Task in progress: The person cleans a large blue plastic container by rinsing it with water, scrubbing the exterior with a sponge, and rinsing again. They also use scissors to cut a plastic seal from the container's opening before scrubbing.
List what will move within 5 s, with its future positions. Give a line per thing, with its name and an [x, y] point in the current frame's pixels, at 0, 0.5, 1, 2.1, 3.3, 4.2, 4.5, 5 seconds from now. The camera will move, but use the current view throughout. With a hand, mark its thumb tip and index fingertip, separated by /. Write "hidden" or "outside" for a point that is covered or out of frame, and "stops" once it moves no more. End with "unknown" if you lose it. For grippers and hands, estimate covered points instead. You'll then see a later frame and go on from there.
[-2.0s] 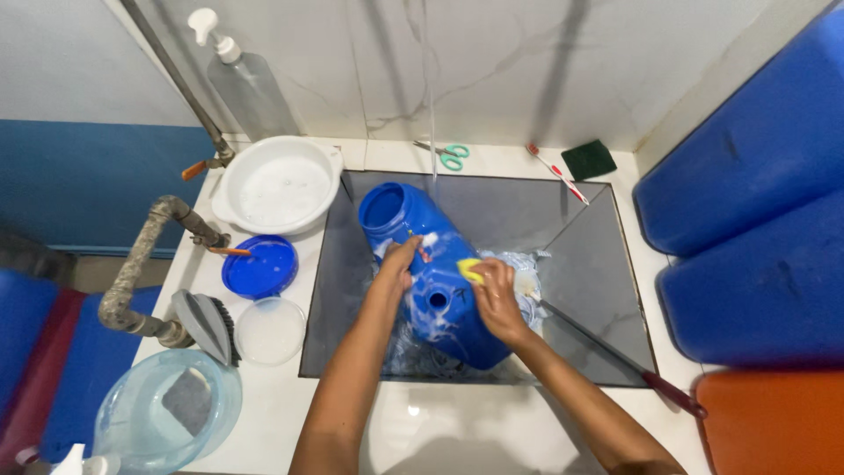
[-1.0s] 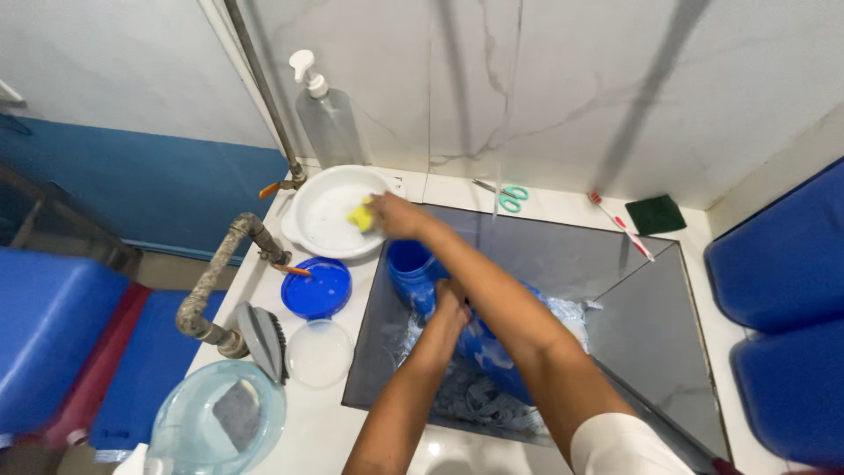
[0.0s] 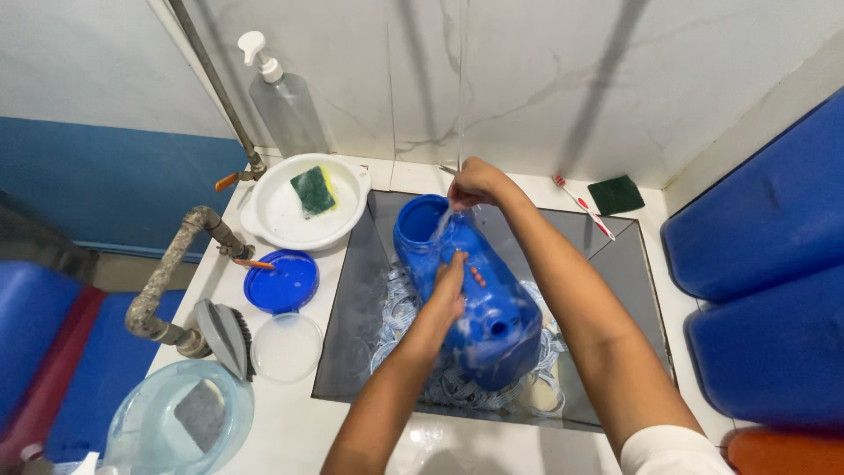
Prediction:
large blue plastic jerrycan: [472, 293] [464, 301] [474, 296] [490, 288] [451, 302] [481, 287] [464, 306] [470, 295]
left hand: [464, 255]/[468, 263] [448, 292]/[445, 298] [447, 272]/[430, 251] [485, 240]/[486, 217] [411, 271]/[404, 288] [482, 247]/[471, 228] [457, 239]/[443, 247] [381, 287]/[393, 298]
right hand: [454, 192]/[452, 198] [447, 172]/[442, 180] [451, 178]/[447, 190] [450, 185]/[445, 193] [464, 197]/[465, 202] [462, 187]/[457, 193] [456, 202]/[457, 204] [458, 229]/[454, 185]

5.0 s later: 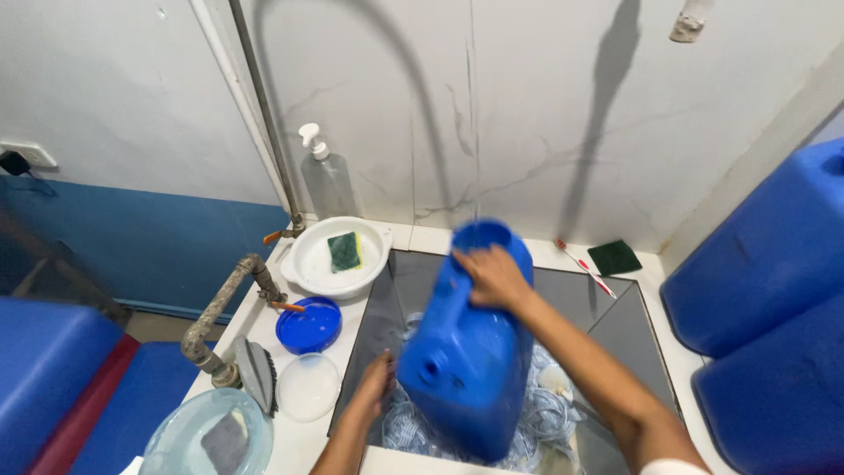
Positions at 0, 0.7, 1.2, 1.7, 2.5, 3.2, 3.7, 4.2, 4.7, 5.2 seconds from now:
large blue plastic jerrycan: [470, 340] [389, 254] [405, 270] [409, 303] [554, 266] [485, 356] [469, 358] [471, 345] [488, 345] [468, 350]
left hand: [392, 344]/[403, 356] [282, 373]/[318, 363] [279, 390]/[313, 383] [289, 400]/[322, 399] [634, 224]/[620, 183] [470, 317]/[455, 303] [455, 342]/[437, 334] [449, 318]/[437, 300] [484, 314]/[480, 289] [449, 348]/[433, 326]
right hand: [457, 283]/[453, 246] [439, 131]/[448, 109] [441, 144]/[457, 132] [441, 181]/[455, 157] [568, 303]/[578, 286] [506, 307]/[514, 277] [456, 257]/[453, 262] [463, 258]/[460, 261] [462, 253]/[456, 259] [461, 251]/[459, 257]

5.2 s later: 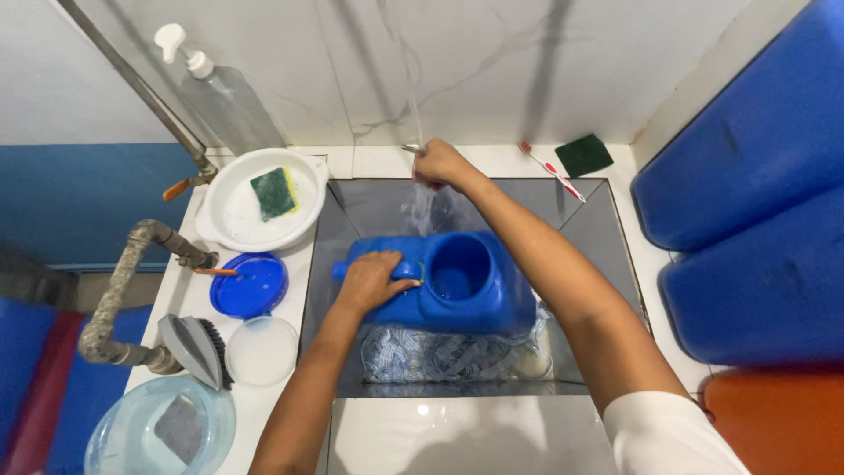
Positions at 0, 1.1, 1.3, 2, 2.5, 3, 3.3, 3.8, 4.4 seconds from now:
large blue plastic jerrycan: [438, 284] [444, 285] [435, 295] [382, 259] [343, 273] [303, 252] [362, 243] [505, 216] [570, 216]
orange valve lever: [218, 272] [218, 272] [218, 272] [218, 272] [218, 272] [218, 272] [218, 272] [218, 272] [201, 246]
left hand: [417, 285]/[397, 261] [421, 232]/[412, 247] [397, 258]/[404, 261] [278, 367]/[322, 351] [212, 402]/[258, 379] [191, 403]/[235, 382] [221, 380]/[256, 359] [265, 172]/[249, 162] [185, 232]/[190, 228]
right hand: [420, 171]/[419, 178] [430, 239]/[421, 211] [416, 251]/[410, 211] [340, 67]/[366, 36] [369, 56]/[392, 42] [357, 36]/[385, 23] [403, 74]/[419, 47] [493, 240]/[495, 225] [492, 263]/[495, 246]

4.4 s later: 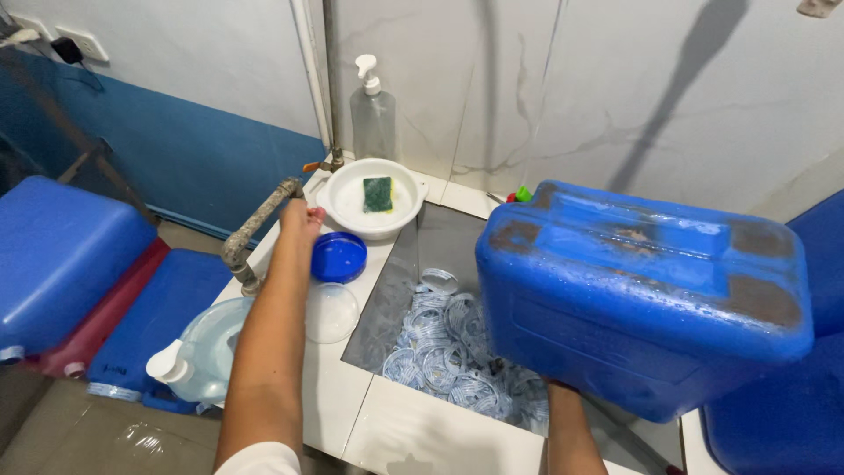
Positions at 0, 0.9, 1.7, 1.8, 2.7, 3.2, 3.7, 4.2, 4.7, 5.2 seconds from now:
large blue plastic jerrycan: [636, 297] [637, 301] [612, 286] [617, 278] [567, 277] [536, 336] [496, 322] [492, 309] [510, 296] [513, 303]
orange valve lever: [316, 216] hidden [319, 233] stops
left hand: [306, 203]/[308, 202] [306, 207]/[293, 200] [347, 239]/[318, 217] [348, 217]/[328, 209] [412, 205]/[410, 191] [510, 311]/[504, 302] [463, 310]/[458, 301] [458, 275]/[439, 276] [436, 292]/[426, 284] [499, 281]/[497, 262]
right hand: [552, 315]/[556, 304] [545, 322]/[548, 306] [542, 317]/[547, 298] [542, 314]/[548, 294] [634, 314]/[651, 293] [541, 315]/[550, 282] [568, 329]/[564, 314] [562, 314]/[565, 318] [514, 204]/[504, 210] [505, 213]/[499, 216]

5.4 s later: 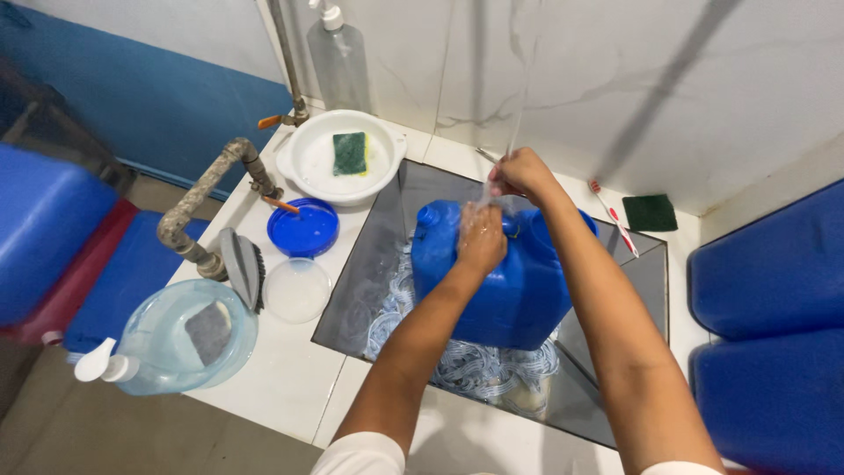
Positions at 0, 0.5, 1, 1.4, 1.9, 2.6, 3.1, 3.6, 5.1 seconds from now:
large blue plastic jerrycan: [498, 274] [508, 291] [544, 357] [543, 366] stops
translucent round inner lid: [297, 290] [297, 290] [313, 297] [480, 217] [481, 197] [504, 226] [520, 216] [521, 210] [679, 258]
large blue screw cap: [303, 227] [303, 227] [303, 227] [303, 227] [303, 227] [306, 222] [475, 210] [484, 230] [649, 295]
left hand: [499, 232]/[494, 211] [470, 260]/[486, 245] [327, 265]/[334, 265] [457, 207]/[459, 199] [475, 193]/[481, 187] [340, 233]/[337, 230] [470, 193]/[472, 200] [499, 186]/[503, 189] [594, 285]/[601, 266]
right hand: [497, 171]/[493, 177] [506, 226]/[513, 242] [550, 338]/[548, 335] [501, 176]/[496, 179] [495, 160]/[489, 166] [502, 205]/[504, 204] [504, 175]/[501, 173] [501, 166]/[498, 170] [698, 259]/[692, 249]

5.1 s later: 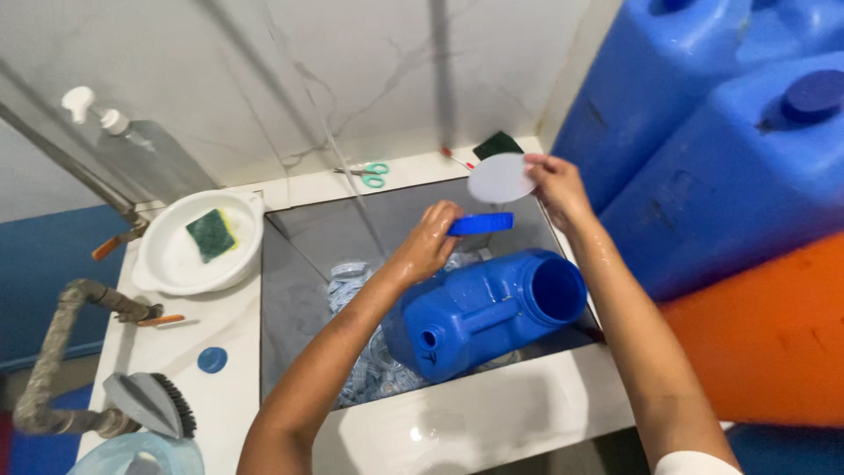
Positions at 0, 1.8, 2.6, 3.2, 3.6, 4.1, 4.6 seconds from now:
large blue screw cap: [480, 224] [535, 315] [532, 316] [541, 327] [539, 323] stops
small blue spout cap: [211, 359] [339, 236] [364, 272] [394, 315] [412, 339] [424, 354] [417, 339]
left hand: [456, 235]/[453, 216] [332, 225]/[339, 229] [379, 230]/[379, 228] [392, 289]/[398, 309] [416, 325]/[391, 328] [435, 371]/[424, 332] [416, 333]/[395, 330]
right hand: [526, 170]/[520, 163] [524, 306]/[531, 277] [526, 307]/[535, 279] [526, 310]/[536, 282] [525, 306]/[535, 280] [525, 308]/[535, 282] [520, 312]/[532, 278]

